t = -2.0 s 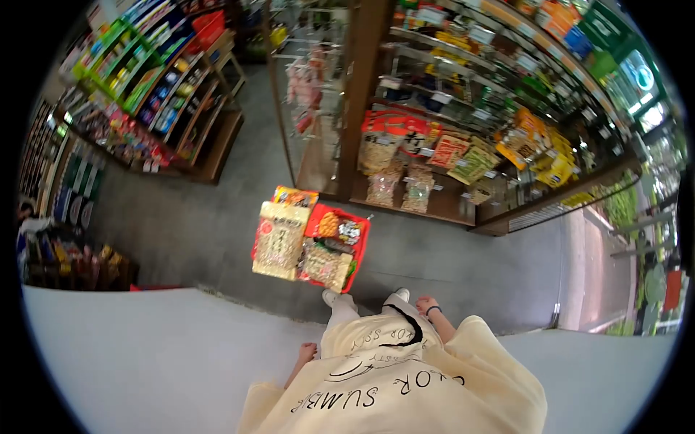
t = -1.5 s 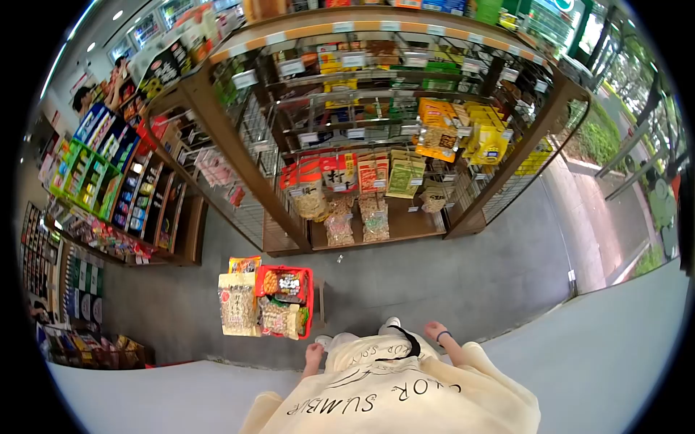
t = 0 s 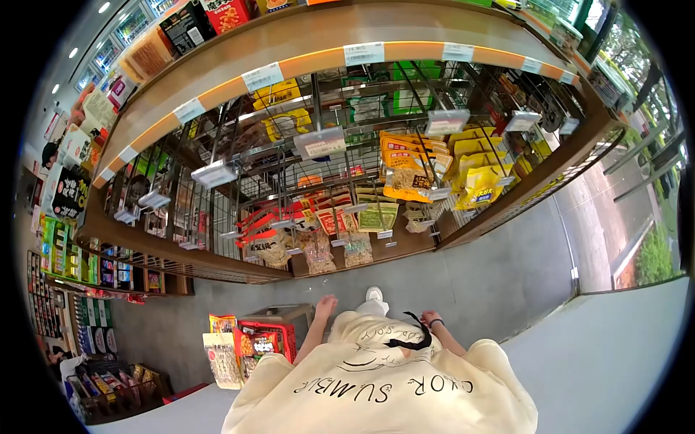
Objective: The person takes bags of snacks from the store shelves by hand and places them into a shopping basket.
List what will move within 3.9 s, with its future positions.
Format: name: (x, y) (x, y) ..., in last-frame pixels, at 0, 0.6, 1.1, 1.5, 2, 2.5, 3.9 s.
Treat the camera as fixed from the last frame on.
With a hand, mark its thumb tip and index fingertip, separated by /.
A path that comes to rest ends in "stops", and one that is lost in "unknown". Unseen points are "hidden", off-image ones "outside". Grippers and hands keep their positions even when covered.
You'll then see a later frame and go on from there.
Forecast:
orange peanut bag: (407, 179) (407, 179) (407, 180) (407, 188) (416, 200) (423, 226) (385, 310)
left hand: (332, 298)/(334, 297) (384, 212)/(383, 204) (393, 182)/(386, 174) (393, 200)/(391, 200) (399, 214)/(397, 210) (402, 242)/(402, 241) (382, 338)/(384, 334)
right hand: (420, 313)/(419, 315) (439, 220)/(441, 213) (429, 192)/(439, 186) (428, 209)/(433, 216) (434, 224)/(431, 227) (439, 253)/(436, 256) (417, 312)/(419, 314)

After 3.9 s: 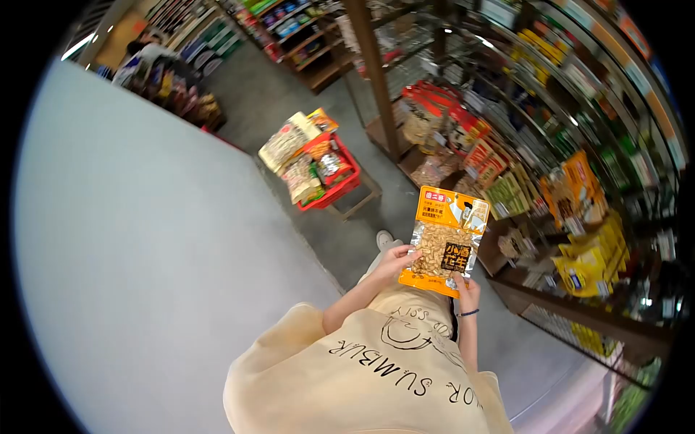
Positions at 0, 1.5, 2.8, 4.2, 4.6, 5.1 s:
orange peanut bag: (445, 241) (265, 195) (291, 167) stops
left hand: (418, 253)/(421, 253) (255, 214)/(263, 213) (284, 183)/(284, 186) (300, 256)/(302, 250) (307, 265)/(308, 259) (388, 287)/(392, 279)
right hand: (456, 274)/(453, 278) (290, 200)/(295, 210) (311, 174)/(326, 175) (374, 262)/(381, 262) (385, 275)/(392, 277) (424, 332)/(423, 334)

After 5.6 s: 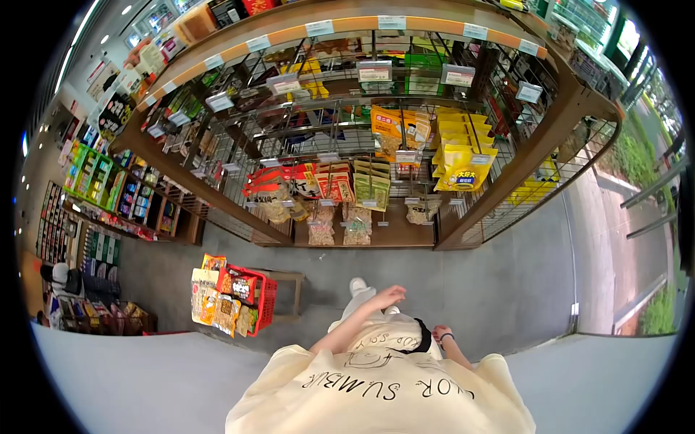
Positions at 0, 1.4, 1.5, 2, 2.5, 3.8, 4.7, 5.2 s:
orange peanut bag: (395, 135) (397, 146) (395, 151) (396, 165) (398, 189) (403, 246) (285, 300) (259, 331)
left hand: (403, 297)/(405, 292) (379, 150)/(374, 145) (376, 152)/(375, 153) (372, 174)/(369, 183) (377, 202)/(369, 213) (387, 262)/(382, 274) (273, 326)/(277, 332) (252, 359)/(260, 363)
right hand: (435, 327)/(434, 327) (413, 164)/(421, 164) (411, 172)/(419, 172) (401, 182)/(408, 195) (407, 214)/(408, 215) (419, 264)/(419, 268) (301, 300)/(303, 299) (265, 325)/(262, 319)

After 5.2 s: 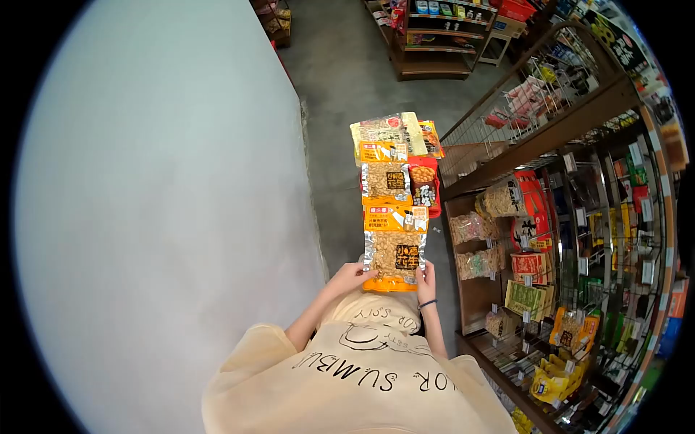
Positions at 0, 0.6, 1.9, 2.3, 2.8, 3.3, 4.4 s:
orange peanut bag: (394, 247) (377, 205) (384, 169) stops
left hand: (376, 274)/(367, 275) (358, 224)/(351, 230) (371, 181)/(362, 187) (370, 181)/(363, 191) (367, 212)/(359, 207) (358, 262)/(354, 254) (410, 337)/(414, 327)
right hand: (417, 268)/(420, 260) (399, 225)/(406, 215) (406, 183)/(410, 177) (406, 190)/(410, 179) (411, 209)/(420, 193) (423, 265)/(423, 262) (429, 375)/(428, 372)

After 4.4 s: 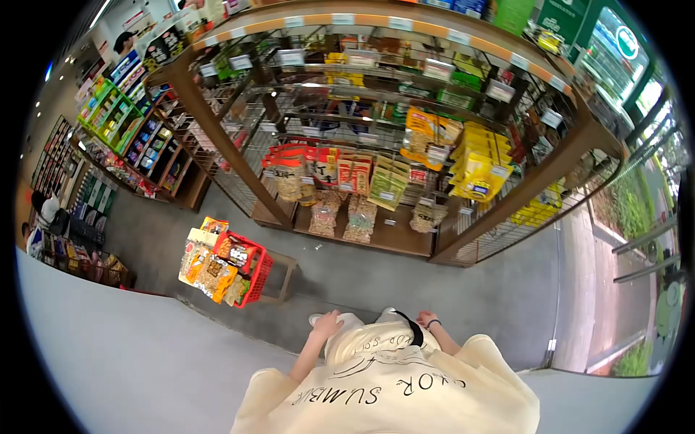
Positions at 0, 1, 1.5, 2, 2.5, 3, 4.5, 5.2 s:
orange peanut bag: (426, 139) (426, 139) (426, 139) (421, 147) (420, 159) (424, 167) (375, 259) (274, 285)
left hand: (342, 322)/(338, 314) (402, 190)/(398, 181) (407, 150)/(398, 133) (405, 154)/(401, 149) (402, 159)/(400, 164) (400, 176)/(395, 182) (361, 276)/(359, 286) (268, 305)/(272, 313)
right hand: (419, 313)/(418, 312) (430, 236)/(431, 233) (430, 161)/(452, 154) (431, 165)/(441, 165) (431, 178)/(430, 176) (432, 186)/(436, 186) (394, 264)/(391, 261) (309, 286)/(311, 285)

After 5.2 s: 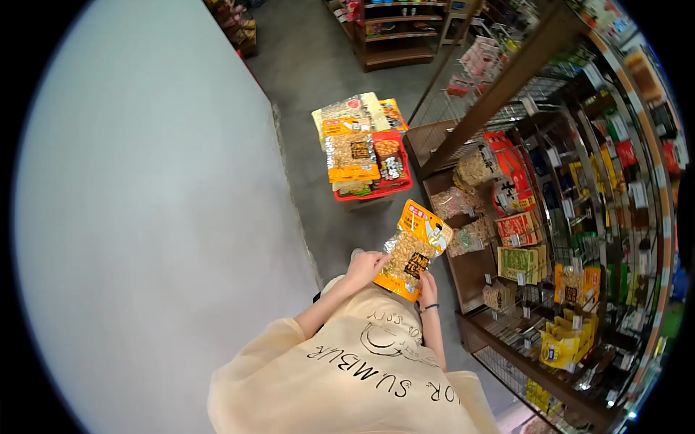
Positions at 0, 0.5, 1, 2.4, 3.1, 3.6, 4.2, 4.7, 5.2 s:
orange peanut bag: (412, 250) (358, 211) (367, 164) (378, 118) stops
left hand: (390, 258)/(380, 263) (335, 224)/(331, 234) (352, 185)/(346, 189) (362, 128)/(357, 130) (365, 125)/(358, 128) (357, 154)/(353, 151) (360, 227)/(363, 222) (390, 265)/(395, 258) (441, 329)/(449, 321)
right hand: (420, 272)/(420, 270) (376, 236)/(384, 221) (387, 185)/(395, 173) (389, 132)/(395, 130) (396, 130)/(402, 133) (417, 182)/(416, 185) (413, 259)/(413, 259) (406, 323)/(407, 321) (423, 353)/(421, 352)

